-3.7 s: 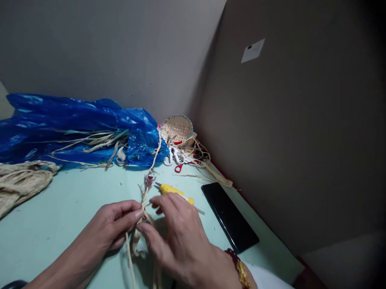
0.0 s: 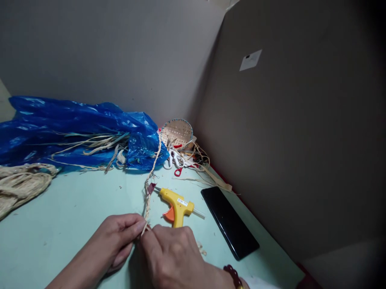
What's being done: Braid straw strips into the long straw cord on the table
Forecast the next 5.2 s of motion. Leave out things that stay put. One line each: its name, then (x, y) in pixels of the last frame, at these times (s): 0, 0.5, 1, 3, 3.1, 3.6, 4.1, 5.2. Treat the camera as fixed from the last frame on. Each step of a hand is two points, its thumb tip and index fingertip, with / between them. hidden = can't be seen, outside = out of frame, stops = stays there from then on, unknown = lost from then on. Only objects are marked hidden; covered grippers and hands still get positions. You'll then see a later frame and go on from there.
left hand: (152, 218)/(145, 238) (156, 227)/(155, 222) (147, 226)/(146, 227) (151, 216)/(144, 215) (153, 216)/(148, 219) (155, 223)/(145, 234) (155, 219)/(142, 233) (152, 217)/(143, 232)
right hand: (148, 248)/(143, 246) (151, 225)/(152, 218) (153, 221)/(150, 240) (151, 219)/(148, 240) (152, 221)/(146, 241) (152, 235)/(155, 241) (153, 229)/(163, 243) (147, 232)/(153, 237)

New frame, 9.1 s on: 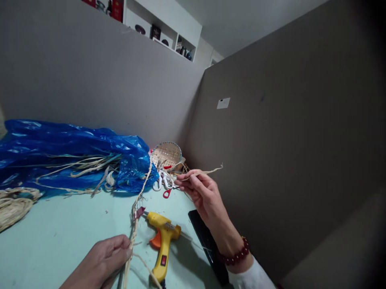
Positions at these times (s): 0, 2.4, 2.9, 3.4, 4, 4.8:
wide forked straw strip: hidden hidden (62, 152) (107, 185) (176, 252) (136, 268)
right hand: (191, 175)/(187, 178) (95, 155)/(88, 157) (83, 115)/(81, 119) (114, 141)/(117, 147) (171, 191)/(169, 200) (148, 211)/(148, 213)

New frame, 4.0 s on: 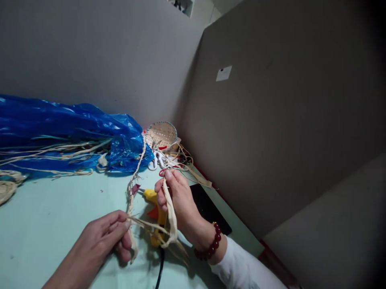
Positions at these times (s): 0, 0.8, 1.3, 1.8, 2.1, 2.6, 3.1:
braided straw cord: (131, 201) (128, 200) (126, 199) (135, 179) (125, 201) (124, 199) (128, 201)
wide forked straw strip: (173, 223) (134, 239) (148, 232) (130, 247) (121, 287) (121, 287) (139, 242)
right hand: (166, 169)/(164, 178) (142, 189)/(142, 191) (170, 168)/(166, 171) (131, 211)/(111, 208) (145, 255)/(152, 249) (143, 264)/(146, 267) (138, 200)/(144, 207)

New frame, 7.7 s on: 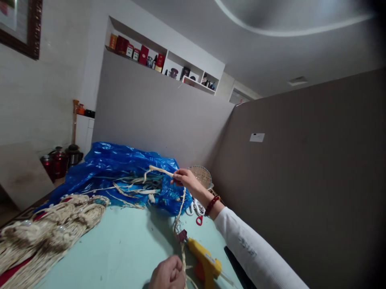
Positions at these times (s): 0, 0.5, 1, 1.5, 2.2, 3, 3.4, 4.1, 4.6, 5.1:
braided straw cord: hidden hidden (177, 232) (179, 244) (181, 242) (182, 234) (182, 244) (183, 244) (183, 242) (182, 239)
twisted pale straw strip: (166, 173) (162, 174) (187, 232) (196, 260) (186, 280) (185, 274) (194, 264) (186, 284) (185, 281) (183, 277)
right hand: (176, 176)/(172, 180) (173, 179)/(171, 180) (192, 250)/(190, 246) (196, 275)/(198, 274) outside (189, 283)/(186, 280) (191, 269)/(191, 276) (185, 282)/outside (187, 279)/outside (186, 283)/(187, 288)

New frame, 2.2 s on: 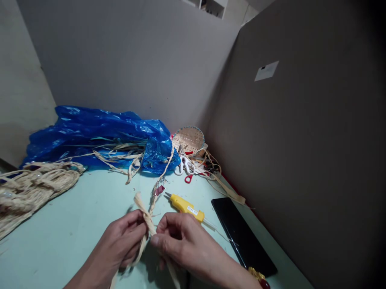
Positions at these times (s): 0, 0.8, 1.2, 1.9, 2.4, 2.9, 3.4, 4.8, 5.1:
braided straw cord: (154, 199) (155, 192) (155, 201) (157, 201) (157, 200) (155, 197) (158, 198) (158, 187) (156, 192)
twisted pale straw strip: (153, 233) (154, 228) (161, 219) (157, 235) (156, 233) (152, 230) (155, 230) (160, 232) (159, 232)
left hand: (160, 222)/(158, 218) (158, 226)/(151, 227) (161, 225)/(152, 231) (158, 224)/(158, 223) (160, 227)/(155, 231) (160, 228)/(153, 230) (161, 233)/(155, 234) (158, 225)/(155, 228) (159, 223)/(156, 227)
right hand: (149, 242)/(158, 246) (155, 236)/(155, 233) (154, 225)/(158, 230) (156, 234)/(161, 240) (158, 231)/(159, 239) (156, 234)/(156, 238) (158, 236)/(160, 236) (153, 231)/(162, 226) (157, 231)/(161, 230)

